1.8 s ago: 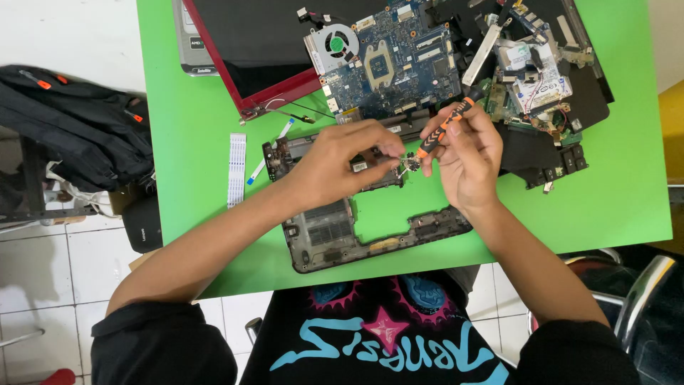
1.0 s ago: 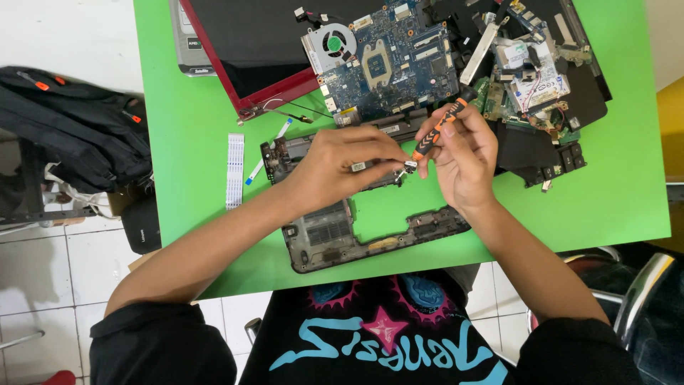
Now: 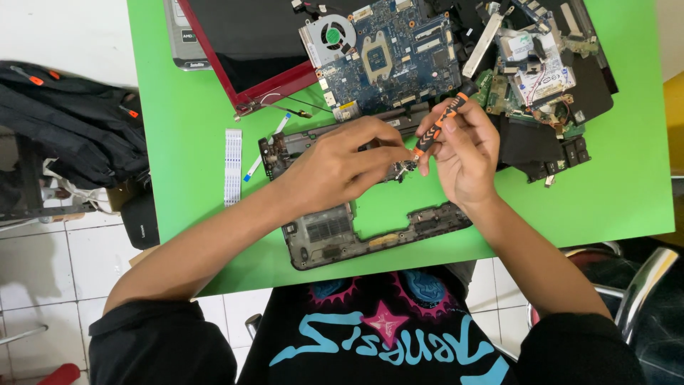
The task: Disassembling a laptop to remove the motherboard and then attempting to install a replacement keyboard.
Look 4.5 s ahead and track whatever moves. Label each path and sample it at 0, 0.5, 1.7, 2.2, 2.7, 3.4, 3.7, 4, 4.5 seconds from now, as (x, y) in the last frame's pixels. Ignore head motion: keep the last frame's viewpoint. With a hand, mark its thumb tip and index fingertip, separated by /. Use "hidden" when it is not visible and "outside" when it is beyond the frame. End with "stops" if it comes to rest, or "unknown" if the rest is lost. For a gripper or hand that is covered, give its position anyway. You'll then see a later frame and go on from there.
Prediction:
orange and black screwdriver: (439, 124) (440, 125) (473, 111) (513, 96) (502, 102) (443, 93) (444, 117) (449, 124) (442, 97)
black laptop bottom case: (362, 190) (362, 190) (362, 190) (362, 190) (362, 190) (362, 190) (371, 194) stops
left hand: (395, 157)/(411, 159) (394, 162)/(413, 164) (361, 116)/(370, 106) (406, 162)/(414, 166) (388, 147)/(382, 173) (269, 167)/(262, 151) (319, 171)/(316, 124) (319, 172)/(322, 128) (316, 151)/(317, 129)
right hand: (449, 123)/(437, 110) (450, 122)/(437, 109) (474, 105)/(473, 105) (522, 87)/(521, 91) (513, 90)/(513, 92) (449, 85)/(445, 80) (449, 111)/(447, 103) (453, 120)/(450, 110) (439, 84)/(434, 79)

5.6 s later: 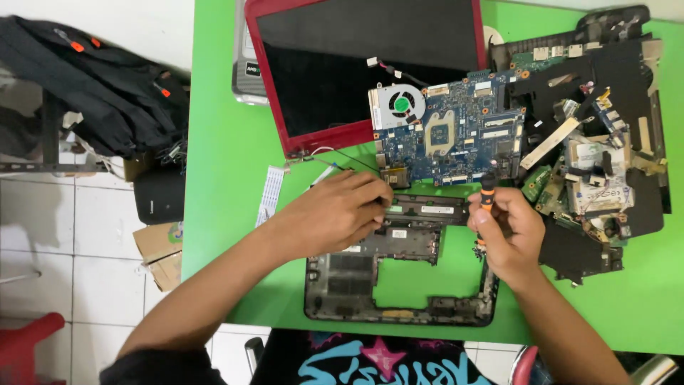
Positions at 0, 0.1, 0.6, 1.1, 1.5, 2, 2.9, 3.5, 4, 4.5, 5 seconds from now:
orange and black screwdriver: (484, 214) (486, 211) (482, 209) (418, 204) (416, 206) (416, 206) (410, 214) (415, 209) (418, 207) (400, 216) (406, 212)
left hand: (381, 222)/(375, 216) (383, 223)/(376, 218) (373, 245)/(372, 245) (363, 214)/(364, 207) stops
right hand: (476, 209)/(472, 200) (479, 206)/(475, 198) (478, 202)/(473, 191) (408, 203)/(410, 193) (406, 206)/(412, 196) (402, 207)/(409, 198) (390, 213)/(406, 202) (394, 209)/(411, 207) (396, 212)/(420, 213) (383, 220)/(396, 217) (392, 219)/(396, 183)

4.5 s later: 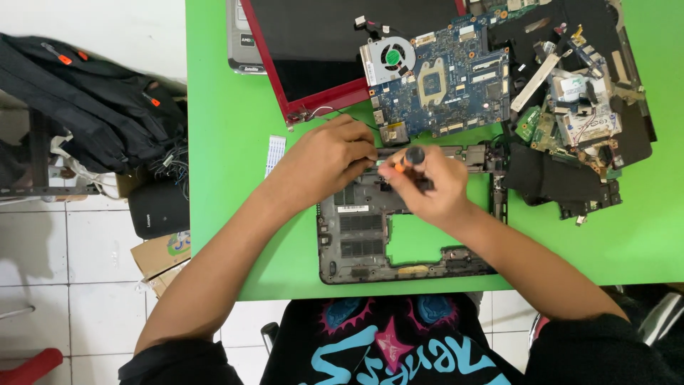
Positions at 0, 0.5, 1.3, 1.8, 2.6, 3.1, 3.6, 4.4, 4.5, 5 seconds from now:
orange and black screwdriver: (404, 163) (410, 152) (407, 149) (395, 173) (401, 165) (404, 161) (405, 173) (404, 173) (403, 170) (407, 165)
left hand: (368, 163)/(365, 161) (367, 164)/(365, 160) (389, 177)/(404, 150) (368, 198)/(378, 178) (364, 192)/(364, 177) (384, 181)/(392, 177) (391, 183)/(403, 177) (399, 187)/(395, 172) (405, 185)/(393, 170) (407, 184)/(397, 167)
right hand: (388, 169)/(400, 164) (397, 162)/(397, 125) (405, 159)/(424, 128) (391, 177)/(401, 160) (390, 168)/(405, 150) (392, 166)/(407, 151) (412, 174)/(405, 154) (404, 178)/(404, 159) (394, 176)/(408, 157) (398, 175)/(411, 150)

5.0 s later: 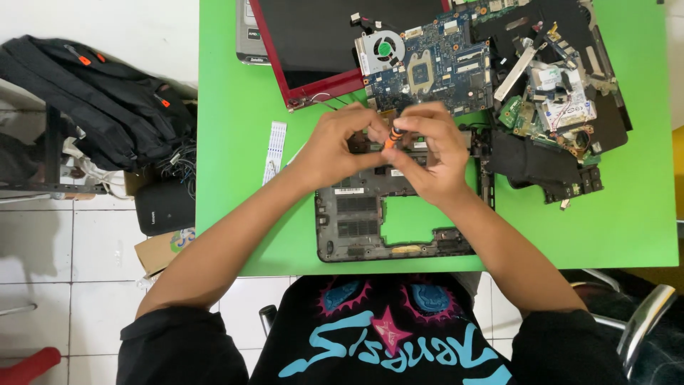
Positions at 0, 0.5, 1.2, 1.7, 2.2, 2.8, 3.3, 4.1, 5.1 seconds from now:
orange and black screwdriver: (393, 136) (394, 140) (401, 132) (427, 114) (449, 110) (444, 108) (442, 109) (438, 113) (436, 114)
left hand: (395, 159)/(386, 142) (394, 162)/(382, 141) (388, 163)/(388, 126) (373, 138)/(381, 129) (377, 165)/(369, 163) (368, 153)/(378, 156) (378, 165)/(377, 157) stops
right hand: (386, 146)/(396, 121) (386, 149)/(386, 111) (387, 141)/(394, 116) (430, 119)/(438, 97) (457, 103)/(466, 90) (454, 101)/(460, 86) (452, 100)/(456, 87) (449, 105)/(452, 91) (448, 103)/(448, 90)

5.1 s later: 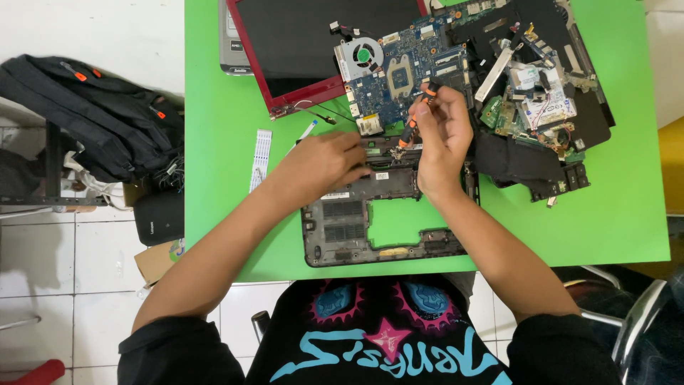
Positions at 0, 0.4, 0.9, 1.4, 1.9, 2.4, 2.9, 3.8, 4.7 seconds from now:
orange and black screwdriver: (416, 118) (415, 118) (415, 117) (402, 122) (398, 125) (402, 125) (406, 126) (511, 84) (497, 87)
left hand: (365, 170)/(356, 162) (362, 168)/(355, 165) (362, 169)/(355, 165) (384, 173)/(385, 171) (382, 165)/(379, 165) (380, 162)/(380, 159) (374, 154)/(377, 150) (361, 164)/(354, 162) (392, 246)/(386, 250)
right hand: (426, 107)/(427, 94) (424, 107)/(425, 94) (424, 107)/(424, 93) (409, 113)/(408, 100) (406, 116)/(407, 104) (412, 115)/(414, 103) (416, 110)/(420, 103) (542, 64)/(523, 76) (519, 68)/(508, 81)

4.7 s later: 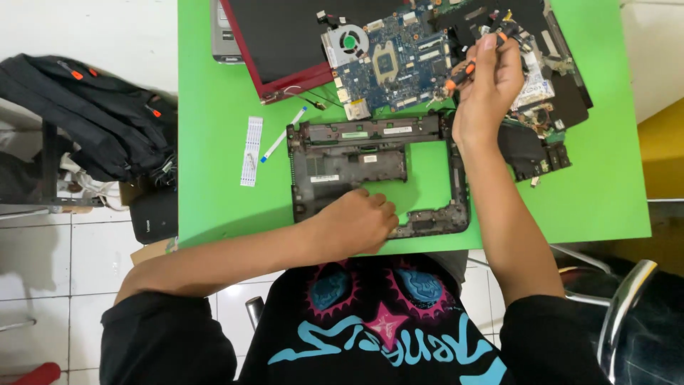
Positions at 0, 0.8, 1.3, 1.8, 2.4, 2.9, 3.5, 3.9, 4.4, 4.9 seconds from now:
orange and black screwdriver: (472, 63) (478, 62) (538, 63) (514, 69) (499, 72) (474, 83) (459, 86) (468, 84) (488, 77) (472, 80)
blue motherboard with fan: (390, 62) (390, 62) (390, 62) (393, 61) (387, 54) outside outside (383, 16) (389, 145) (384, 149)
left hand: (380, 224)/(374, 229) (377, 221)/(370, 216) (363, 135)/(377, 155) (385, 84)/(377, 13) (376, 26)/(370, 14) outside outside (371, 35)/(379, 42) (388, 113)/(377, 104) (361, 119)/(364, 97)
right hand: (492, 43)/(483, 58) (494, 43)/(481, 56) (565, 34)/(542, 44) (539, 39)/(519, 53) (519, 41)/(502, 59) (490, 46)/(477, 62) (466, 53)/(455, 70) (485, 46)/(468, 58) (500, 40)/(485, 51) (478, 46)/(468, 61)

